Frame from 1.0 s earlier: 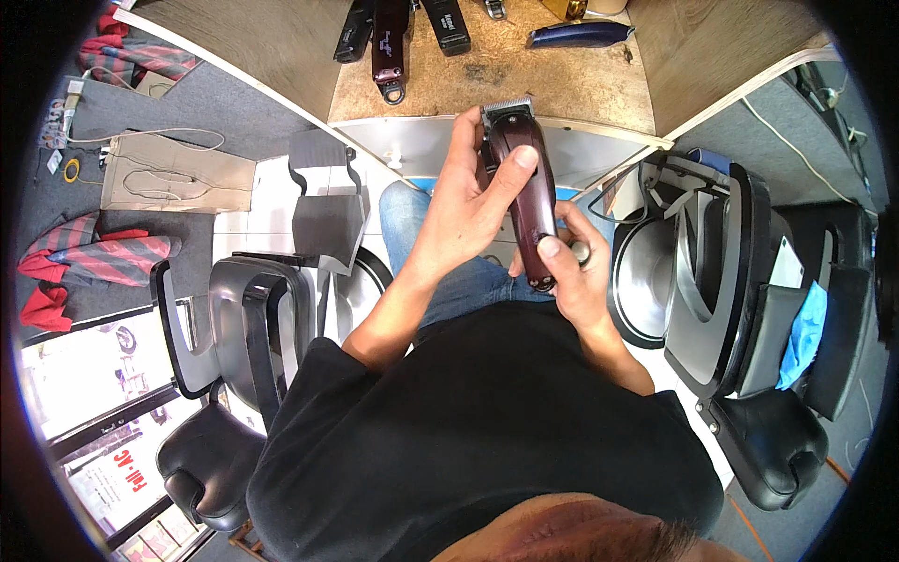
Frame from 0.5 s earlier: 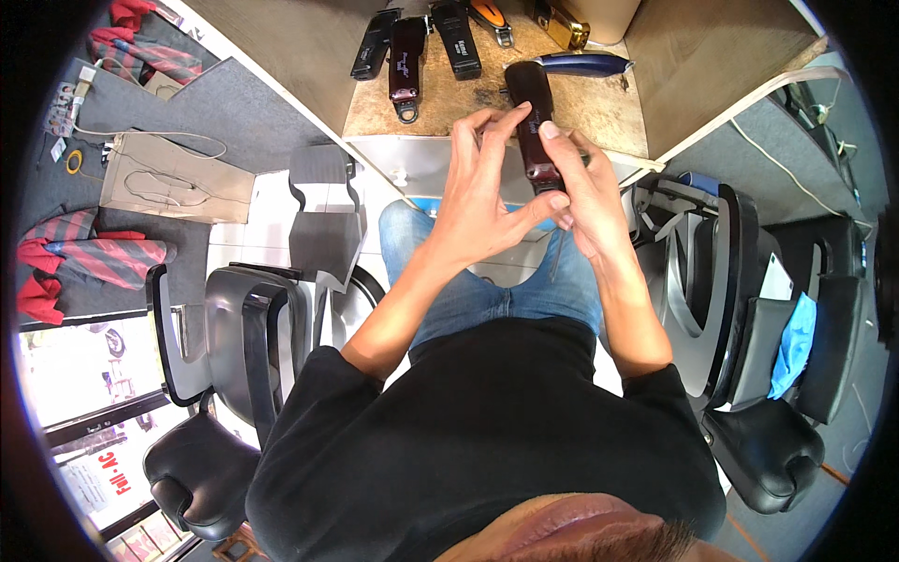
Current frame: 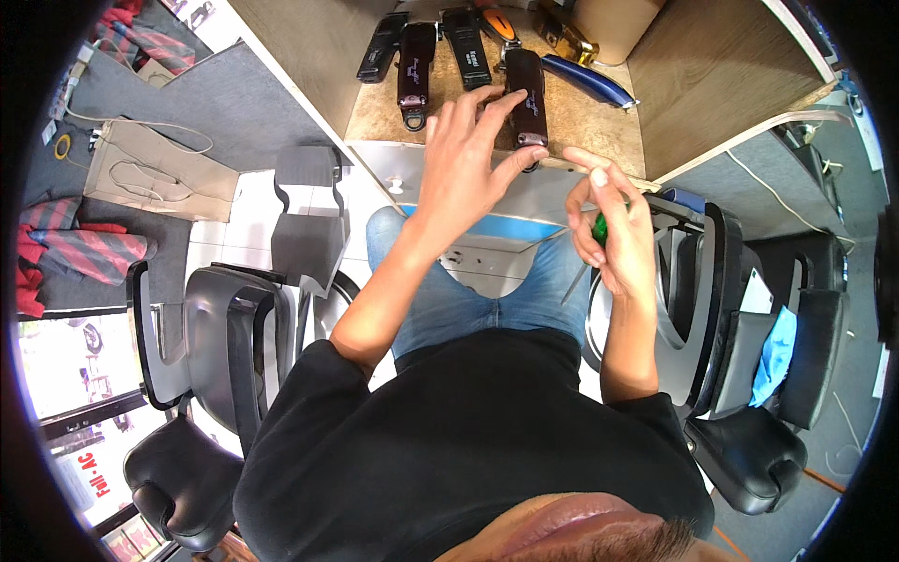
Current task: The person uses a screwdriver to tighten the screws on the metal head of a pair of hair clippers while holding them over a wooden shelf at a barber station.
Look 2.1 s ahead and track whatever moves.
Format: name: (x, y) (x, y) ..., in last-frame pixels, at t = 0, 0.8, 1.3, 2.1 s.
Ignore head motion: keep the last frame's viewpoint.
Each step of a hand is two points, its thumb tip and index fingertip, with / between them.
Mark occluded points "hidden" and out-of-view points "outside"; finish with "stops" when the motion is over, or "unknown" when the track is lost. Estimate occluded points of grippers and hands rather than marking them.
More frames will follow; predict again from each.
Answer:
green-handled screwdriver: (594, 244) (595, 139) (588, 134) (581, 136)
left hand: (543, 162)/(520, 97) (543, 147)/(514, 86) (529, 131)/(493, 118) (517, 97)/(492, 126)
right hand: (595, 168)/(566, 157) (610, 187)/(604, 178) (597, 135)/(597, 140) (600, 114)/(610, 149)

